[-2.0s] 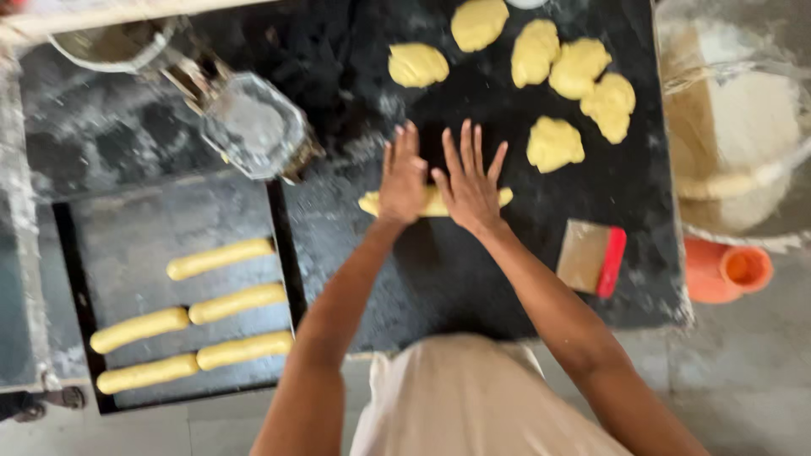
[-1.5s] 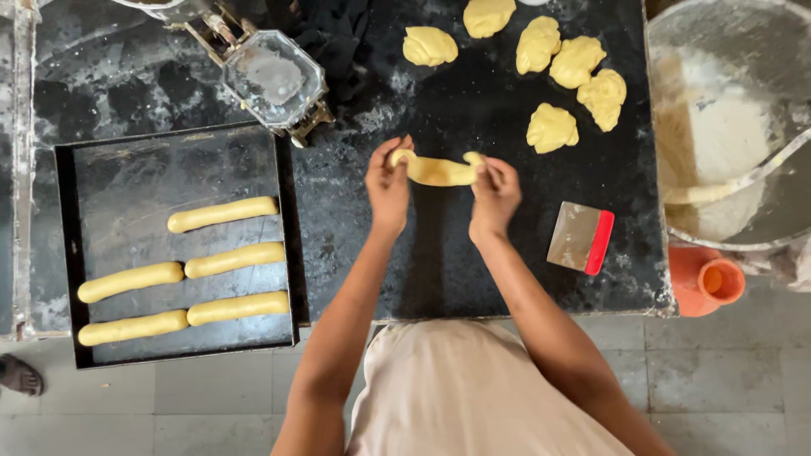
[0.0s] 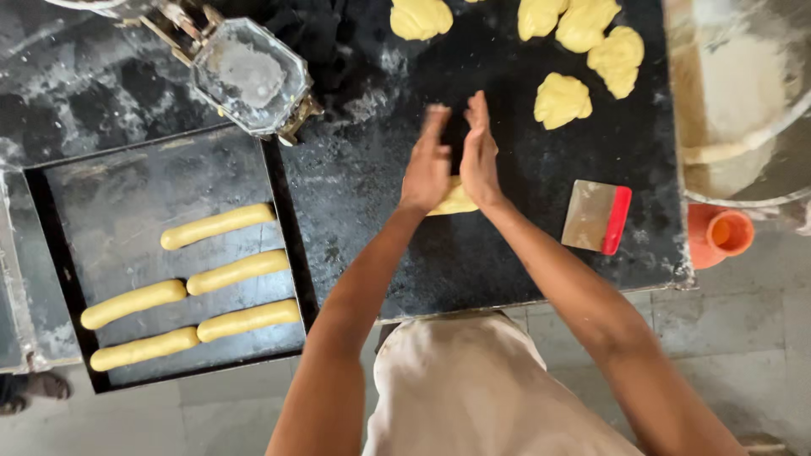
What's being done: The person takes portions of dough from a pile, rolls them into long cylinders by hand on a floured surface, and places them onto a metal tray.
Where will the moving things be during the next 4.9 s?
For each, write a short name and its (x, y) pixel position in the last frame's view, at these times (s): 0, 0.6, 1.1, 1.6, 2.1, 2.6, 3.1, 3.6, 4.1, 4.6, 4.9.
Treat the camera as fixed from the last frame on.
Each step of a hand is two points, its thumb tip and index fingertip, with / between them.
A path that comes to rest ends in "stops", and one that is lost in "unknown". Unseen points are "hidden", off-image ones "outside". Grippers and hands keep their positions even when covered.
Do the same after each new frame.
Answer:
yellow dough piece: (454, 198) (447, 228) (455, 213) (468, 196) (471, 198) (476, 201) (468, 209) (466, 216) (471, 191) (482, 184) (493, 190)
left hand: (439, 148)/(439, 106) (372, 202)/(350, 173) (385, 194)/(366, 167) (403, 185)/(388, 160) (481, 168)/(464, 124) (484, 158)/(477, 123) (471, 260)/(471, 227) (465, 259)/(460, 219) (480, 218)/(478, 147) (489, 233)/(473, 190) (492, 238)/(476, 196)
right hand: (481, 115)/(487, 74) (444, 152)/(481, 80) (469, 134)/(510, 73) (502, 129)/(514, 92) (468, 158)/(474, 115) (473, 141)/(477, 111) (452, 278)/(477, 228) (453, 287)/(478, 224) (444, 222)/(480, 156) (506, 120)/(526, 68) (464, 155)/(473, 108)

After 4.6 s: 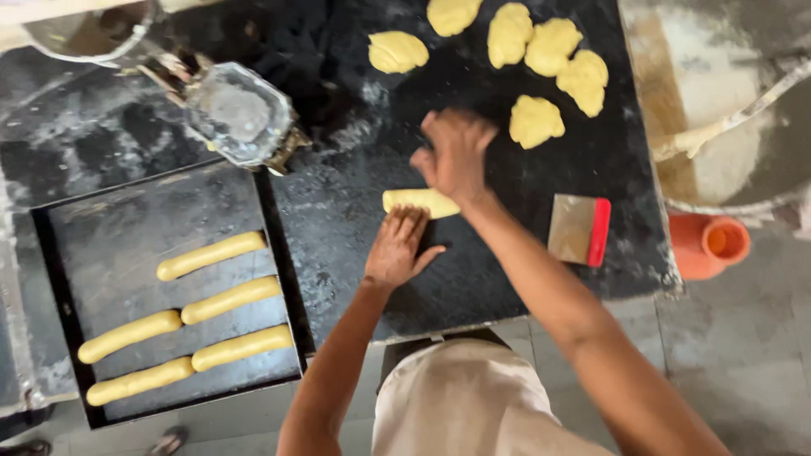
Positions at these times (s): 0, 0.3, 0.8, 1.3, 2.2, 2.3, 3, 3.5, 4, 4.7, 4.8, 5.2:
yellow dough piece: (422, 203) (438, 208) (415, 206) (414, 185) (414, 173) (410, 178) (407, 186) (432, 246) (426, 199) (399, 210) (403, 195) (409, 228)
left hand: (442, 250)/(424, 210) (444, 253)/(427, 216) (421, 167)/(413, 133) (422, 162)/(417, 128) (430, 163)/(429, 145) (428, 188)/(423, 157) (384, 195)/(345, 186) (406, 250)/(381, 227) (439, 161)/(432, 134) (392, 190)/(408, 164) (420, 185)/(428, 163) (386, 254)/(363, 226)
right hand: (424, 144)/(434, 99) (404, 177)/(410, 137) (413, 177)/(425, 139) (399, 206)/(429, 153) (396, 176)/(426, 110) (397, 205)/(432, 140) (389, 205)/(397, 163) (453, 244)/(473, 207) (407, 174)/(412, 130) (373, 235)/(372, 171) (377, 211)/(381, 142) (376, 262)/(389, 211)

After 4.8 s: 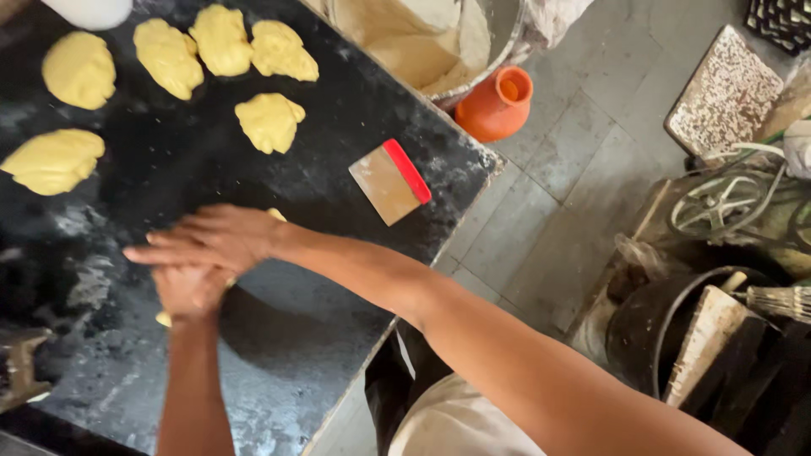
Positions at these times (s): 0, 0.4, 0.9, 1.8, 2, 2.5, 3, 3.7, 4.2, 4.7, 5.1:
yellow dough piece: (221, 270) (247, 298) (233, 281) (269, 293) (192, 249) (229, 280) (262, 312) (229, 306) (206, 290) (170, 264) (231, 334)
left hand: (233, 245)/(221, 220) (249, 339)/(196, 341) (217, 325)/(162, 344) (336, 329)/(265, 302) (206, 219)/(107, 210) (312, 312)/(217, 278) (340, 372)/(262, 331) (319, 359)/(245, 324) (261, 327)/(180, 291) (186, 274)/(88, 246) (177, 419)/(119, 416)
right hand: (203, 311)/(134, 249) (246, 356)/(208, 304) (222, 322)/(191, 272) (300, 325)/(280, 285) (172, 232)/(149, 179) (249, 308)/(220, 271) (297, 350)/(268, 315) (293, 344)/(262, 311) (239, 304)/(195, 272) (179, 245)/(139, 216) (316, 278)/(295, 236)

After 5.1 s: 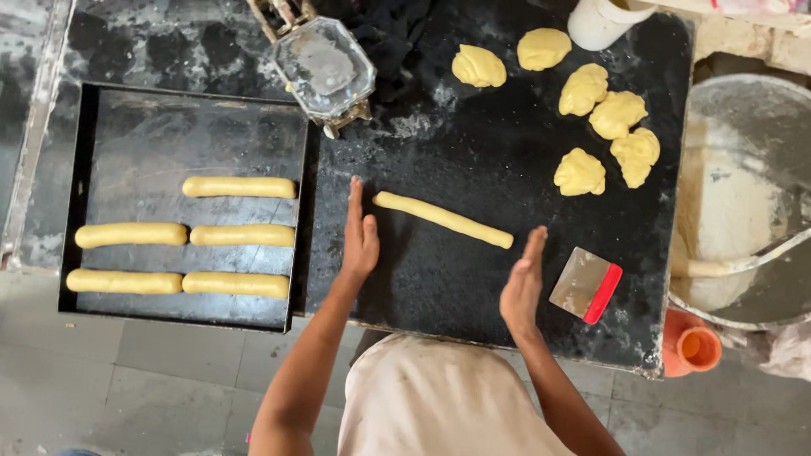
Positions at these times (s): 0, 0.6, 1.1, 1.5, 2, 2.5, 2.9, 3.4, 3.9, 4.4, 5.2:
yellow dough piece: (444, 218) (438, 211) (231, 116) stops
yellow dough piece: (479, 66) (479, 66) (479, 66) (479, 66) (474, 67) (441, 184) (405, 207) (565, 112) (467, 173) (510, 162) (449, 214)
left hand: (380, 212)/(366, 178) (406, 209)/(396, 194) (188, 115)/(178, 93) (199, 145)/(176, 117) (492, 82)/(491, 32) (448, 231)/(454, 192) (394, 215)/(406, 205) (403, 146)/(402, 121) (379, 179)/(364, 155) (459, 323)/(471, 325) (365, 390)/(397, 387)
right hand: (510, 256)/(524, 227) (473, 233)/(483, 212) (266, 122)/(261, 102) (351, 184)/(351, 172) (498, 195)/(504, 185) (489, 181)/(500, 169) (405, 189)/(412, 184) (543, 128)/(560, 119) (470, 145)/(471, 126) (512, 174)/(519, 159) (441, 214)/(449, 200)

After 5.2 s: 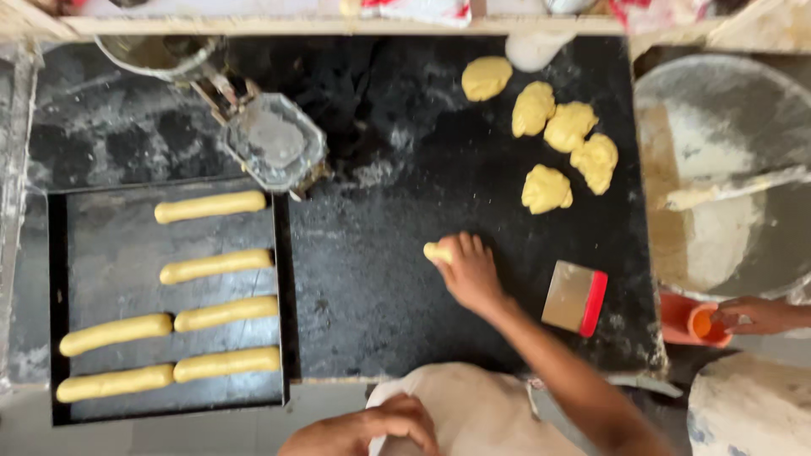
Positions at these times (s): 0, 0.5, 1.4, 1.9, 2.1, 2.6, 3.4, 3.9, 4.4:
yellow dough piece: (446, 252) (452, 243) (458, 214) (429, 240) (428, 229) (436, 228) (444, 211) (424, 217) (426, 182)
left hand: outside (405, 234)/(394, 209) (408, 211)/(392, 187) (399, 204)/(388, 184) (393, 204)/(384, 183) (459, 197)/(455, 166) (443, 256)/(448, 186) (442, 179)/(427, 148) (441, 145)/(425, 125)
right hand: (438, 255)/(443, 240) (447, 252)/(438, 227) (452, 213)/(468, 205) (442, 215)/(439, 199) (466, 150)/(483, 123) (469, 180)/(474, 164) (421, 223)/(452, 190) (455, 179)/(467, 161) (445, 150)/(460, 128)

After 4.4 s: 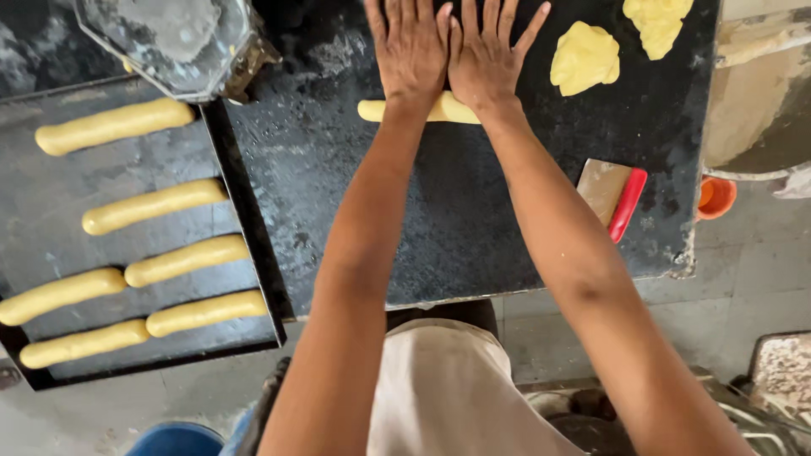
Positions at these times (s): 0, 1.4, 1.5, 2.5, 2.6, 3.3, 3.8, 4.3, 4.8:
yellow dough piece: (433, 109) (452, 237) (452, 250) (461, 266) (452, 263) (437, 205) (465, 187) (462, 185) (460, 243)
left hand: (447, 32)/outside (427, 217)/(401, 155) (417, 192)/(400, 133) (333, 149)/(286, 108) (327, 174)/(278, 135) (459, 149)/(460, 101) (452, 108)/(450, 65) (466, 119)/(458, 63) (434, 271)/(448, 232)
right hand: (455, 41)/outside (470, 243)/(474, 200) (491, 225)/(508, 181) (475, 173)/(539, 105) (453, 148)/(502, 84) (474, 158)/(496, 84) (542, 98)/(520, 46) (474, 99)/(497, 46) (422, 304)/(462, 243)

